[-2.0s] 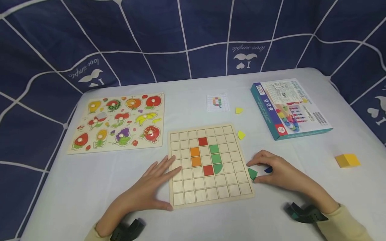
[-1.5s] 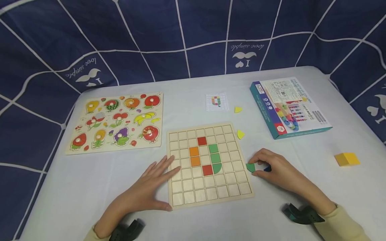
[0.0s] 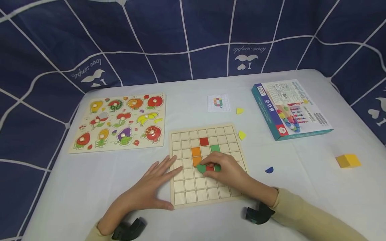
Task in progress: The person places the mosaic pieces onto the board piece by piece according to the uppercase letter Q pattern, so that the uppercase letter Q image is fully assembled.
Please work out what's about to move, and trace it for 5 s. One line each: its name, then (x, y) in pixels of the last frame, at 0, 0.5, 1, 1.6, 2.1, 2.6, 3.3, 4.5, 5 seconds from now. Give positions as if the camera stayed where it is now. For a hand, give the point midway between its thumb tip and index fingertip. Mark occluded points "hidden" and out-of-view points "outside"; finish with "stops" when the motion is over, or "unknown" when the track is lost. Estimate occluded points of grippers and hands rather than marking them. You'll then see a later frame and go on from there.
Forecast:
yellow quarter-circle tile: (242, 135) (242, 135) (242, 135) (242, 135) (242, 135) (242, 135) (243, 133) (196, 140) (195, 143)
right hand: (200, 174) (197, 177) (197, 176) (213, 154) (243, 133) (240, 136) (242, 134) (191, 143) (191, 144)

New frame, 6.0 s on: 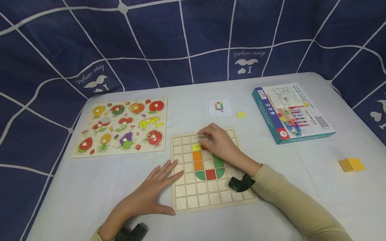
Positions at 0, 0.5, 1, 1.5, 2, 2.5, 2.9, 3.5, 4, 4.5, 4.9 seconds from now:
yellow quarter-circle tile: (241, 114) (241, 114) (241, 115) (241, 115) (241, 114) (242, 114) (241, 115) (241, 114) (241, 114) (240, 113) (229, 127)
right hand: (197, 139) (241, 114) (241, 115) (241, 114) (240, 115) (242, 114) (240, 114) (239, 114) (239, 114) (238, 113) (226, 129)

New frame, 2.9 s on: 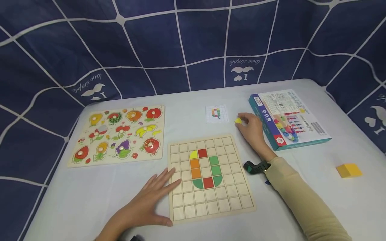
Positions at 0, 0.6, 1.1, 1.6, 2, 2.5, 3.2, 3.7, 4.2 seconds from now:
yellow quarter-circle tile: (238, 120) (238, 120) (238, 120) (237, 119) (226, 134) (213, 149) stops
right hand: (237, 120) (236, 120) (236, 120) (235, 119) (223, 135) (208, 151) (207, 151) (220, 140) (267, 162)

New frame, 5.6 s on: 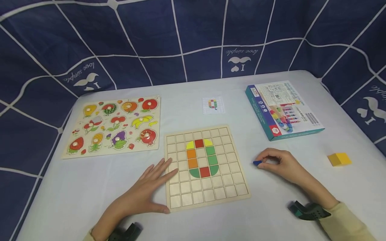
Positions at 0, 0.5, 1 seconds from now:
blue semicircle tile: (257, 163) (223, 173) (217, 179)
right hand: (258, 166) (221, 177) (215, 185)

